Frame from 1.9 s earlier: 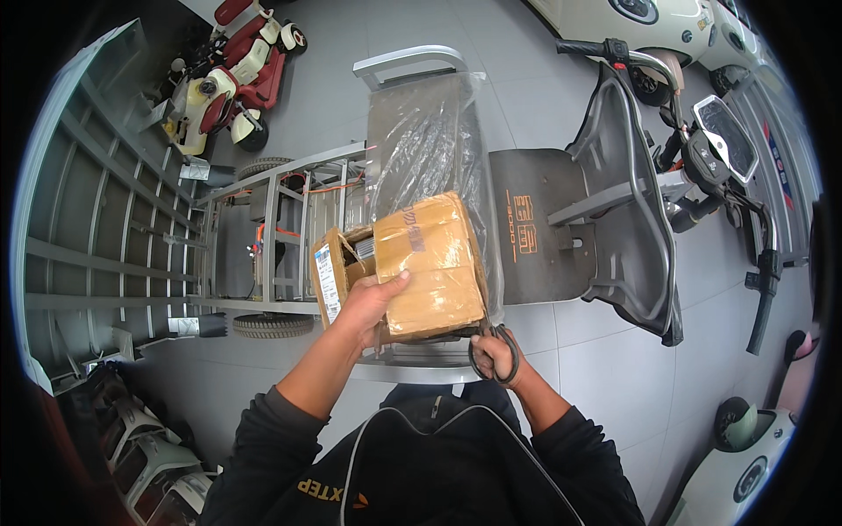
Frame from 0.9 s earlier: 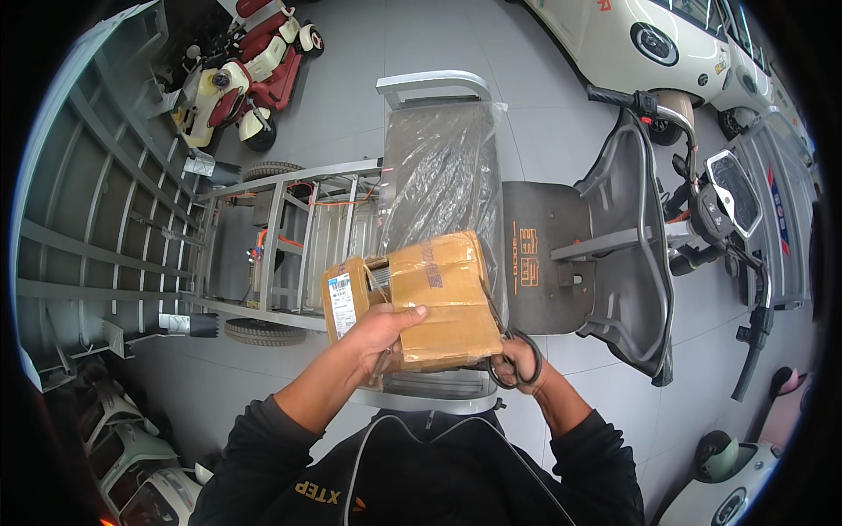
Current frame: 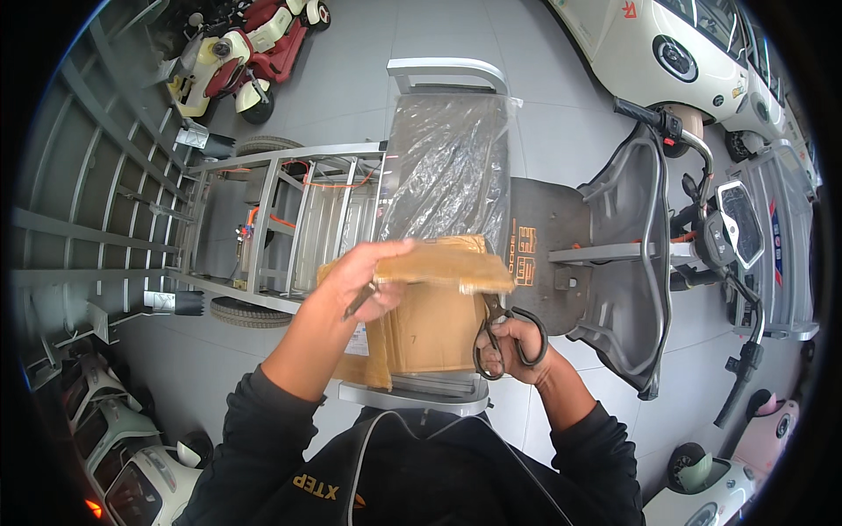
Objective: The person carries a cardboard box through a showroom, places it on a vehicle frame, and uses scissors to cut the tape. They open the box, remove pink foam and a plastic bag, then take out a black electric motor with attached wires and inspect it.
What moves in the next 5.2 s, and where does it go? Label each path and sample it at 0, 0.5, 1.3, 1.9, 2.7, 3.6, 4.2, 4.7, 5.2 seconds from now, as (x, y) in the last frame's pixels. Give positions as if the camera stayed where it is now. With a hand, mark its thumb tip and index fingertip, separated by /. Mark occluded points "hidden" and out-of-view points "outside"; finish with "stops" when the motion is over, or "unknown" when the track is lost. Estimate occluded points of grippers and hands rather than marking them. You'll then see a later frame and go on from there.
cardboard box: (414, 316) (412, 309) (415, 309) (417, 309) (400, 277) (375, 311) (368, 313) (371, 320) (379, 317)
black-handled scissors: (501, 329) (509, 324) (537, 288) (498, 204) (473, 184) hidden hidden hidden hidden
thin metal tool: (359, 300) (358, 336) (373, 191) (416, 196) hidden hidden hidden hidden hidden
silver motor controller: hidden hidden (426, 272) (426, 272) (426, 272) (426, 272) (408, 275) (406, 272) (414, 271)
left hand: (409, 239)/(418, 253) (408, 275)/(426, 281) (384, 155)/(398, 163) (409, 175)/(414, 172) (406, 158)/(410, 155) (322, 339)/(298, 310) (366, 393)/(346, 377) (376, 401)/(348, 338) (382, 404)/(373, 330)
right hand: (495, 327)/(480, 346) (490, 311)/(489, 333) (527, 300)/(528, 316) (495, 220)/(505, 205) (468, 225)/(467, 204) (463, 272)/(443, 249) (454, 293)/(451, 262) (445, 304)/(428, 271) (443, 279)/(437, 259)

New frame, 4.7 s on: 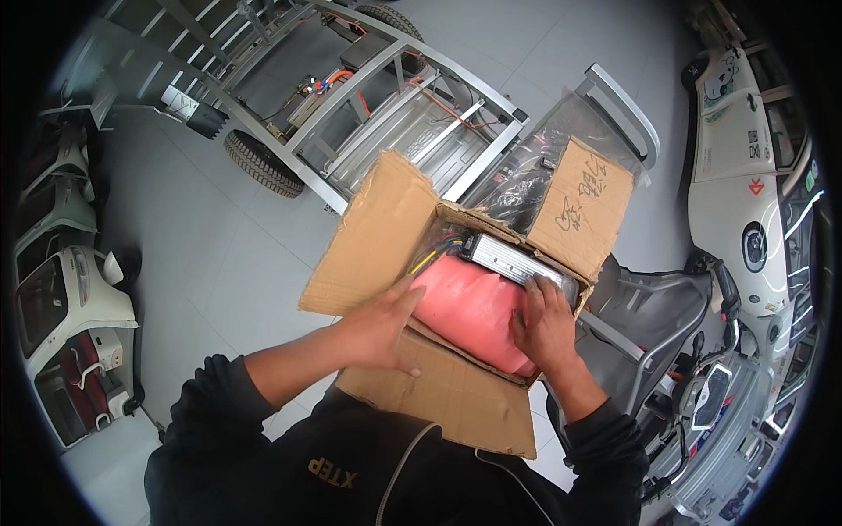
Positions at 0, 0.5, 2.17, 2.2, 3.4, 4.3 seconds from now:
cardboard box: (474, 296) (475, 294) (500, 270) (499, 271) (460, 282) (460, 282)
silver motor controller: (516, 264) (509, 261) (591, 156) (590, 155) (569, 147) (569, 147)
pink foam wrap: (471, 310) (471, 310) (471, 310) (471, 310) (489, 320) (487, 337)
left hand: (415, 370)/(417, 287) (413, 373)/(442, 293) (445, 348)/(441, 280) (448, 348)/(447, 285) (432, 329)/(450, 315) (438, 342)/(451, 322)
right hand: (522, 311)/(532, 276) (525, 285)/(532, 264) (602, 187)/(614, 176) (603, 187)/(614, 176) (504, 285)/(512, 277) (477, 319)/(494, 276)

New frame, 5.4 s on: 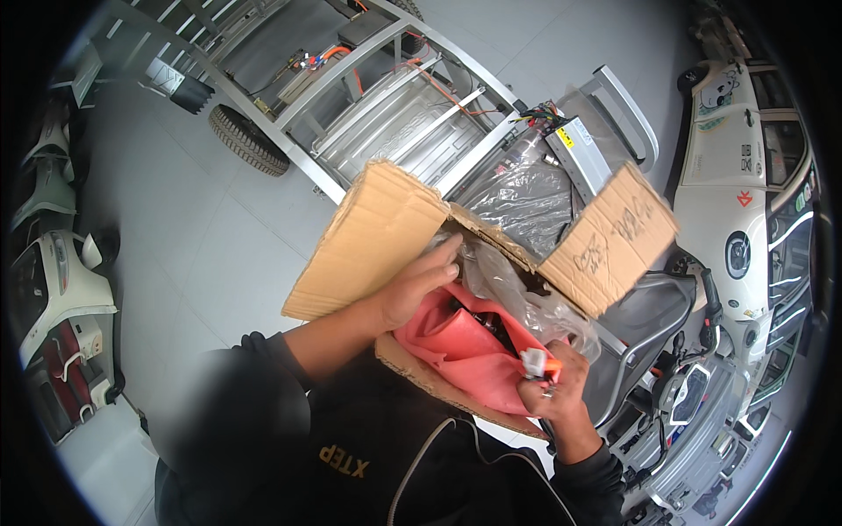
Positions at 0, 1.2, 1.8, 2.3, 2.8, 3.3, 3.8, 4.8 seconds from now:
pink foam wrap: (471, 352) (553, 419) (506, 401) (508, 399) (484, 405) (520, 406) (547, 390) (573, 341)
clear plastic bag: (529, 300) (622, 326) (601, 295) (617, 299) (579, 250) stops
black electric motor with orange cable: (487, 325) (563, 386) (522, 355) (520, 362) (489, 348) (455, 352) (459, 285) (279, 383)
left hand: (453, 267)/(459, 237) (479, 416)/(522, 388) (462, 361)/(481, 321) (479, 343)/(509, 323) (481, 329)/(489, 312) (485, 347)/(495, 351) (518, 380)/(543, 340) (375, 455)/(389, 428)
right hand: (524, 374)/(533, 364) (599, 443)/(614, 424) (587, 398)/(605, 397) (561, 404)/(574, 389) (524, 405)/(538, 385) (504, 426)/(526, 395) (614, 413)/(642, 378) (691, 351)/(695, 350)

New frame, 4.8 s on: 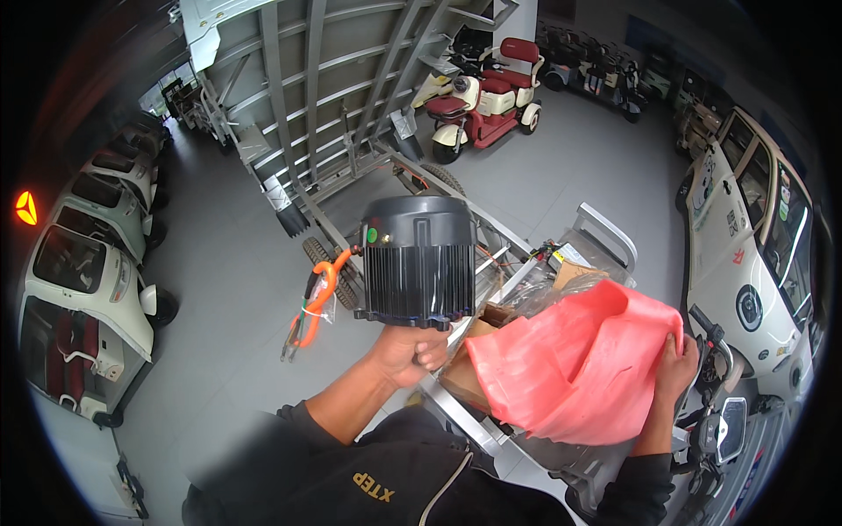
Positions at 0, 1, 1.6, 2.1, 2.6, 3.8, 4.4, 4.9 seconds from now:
pink foam wrap: (579, 366) (558, 353) (494, 347) stops
black electric motor with orange cable: (417, 260) (289, 255) (297, 262) (307, 276) (311, 283) (314, 289) (301, 277) (327, 280)
left hand: (444, 332)/(453, 324) (291, 293)/(287, 272) (295, 295)/(290, 264) (296, 292)/(304, 272) (299, 304)/(304, 278) (304, 306)/(310, 281) (304, 305)/(300, 273) (309, 352)/(324, 315)
right hand: (675, 336)/(681, 336) (582, 325)/(584, 317) (322, 225)/(326, 223) (338, 240)/(323, 244) (342, 248)/(330, 251) (344, 256)/(335, 256) (306, 278)/(364, 230) (385, 256)/(354, 255)

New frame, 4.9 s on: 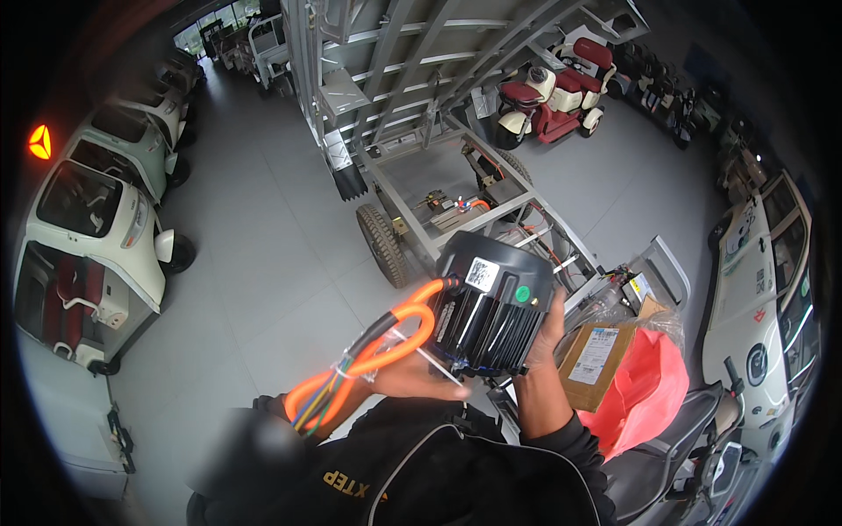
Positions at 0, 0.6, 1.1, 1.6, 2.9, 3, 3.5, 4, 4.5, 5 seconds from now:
black electric motor with orange cable: (489, 302) (437, 338) (427, 338) (457, 345) (466, 378) (466, 377) (464, 370) (464, 368) stops
left hand: (469, 395)/(488, 348) (367, 383)/(356, 354) (379, 257)/(391, 295) (476, 244)/(460, 276) (499, 319)/(504, 326) (499, 317)/(501, 325) (497, 297)/(490, 314) (497, 293)/(492, 311) (493, 289)/(489, 301) (491, 286)/(485, 308)
right hand: (562, 286)/(514, 272) (498, 305)/(435, 309) (482, 318)/(433, 328) (493, 324)/(452, 318) (513, 324)/(453, 318) (510, 323)/(461, 312) (509, 321)/(467, 306) (513, 320)/(462, 307) (510, 320)/(451, 308) (511, 320)/(452, 308)

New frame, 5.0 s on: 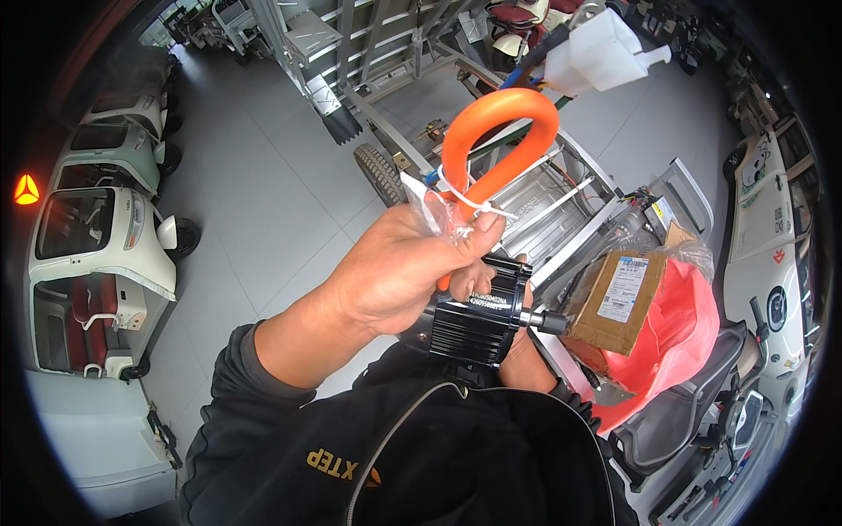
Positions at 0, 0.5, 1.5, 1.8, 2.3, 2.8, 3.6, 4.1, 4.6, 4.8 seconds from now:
black electric motor with orange cable: (475, 313) (473, 308) (444, 270) (445, 271) (447, 271) (444, 275) (446, 273) (438, 279) (444, 304) (408, 304)
left hand: (499, 215)/(495, 245) (495, 204)/(489, 233) (314, 167)/(339, 218) (316, 168)/(339, 217) (322, 165)/(341, 213) (320, 165)/(340, 216) (325, 165)/(342, 214) (354, 161)/(362, 202) (459, 237)/(461, 222) (458, 245)/(458, 225)
right hand: (530, 252)/(458, 245) (531, 248)/(452, 249) (533, 216)/(482, 218) (531, 214)/(485, 212) (532, 215)/(485, 214) (536, 219)/(483, 216) (536, 220)/(483, 215) (525, 233)/(478, 236) (502, 254)/(465, 262) (565, 263)/(552, 264)

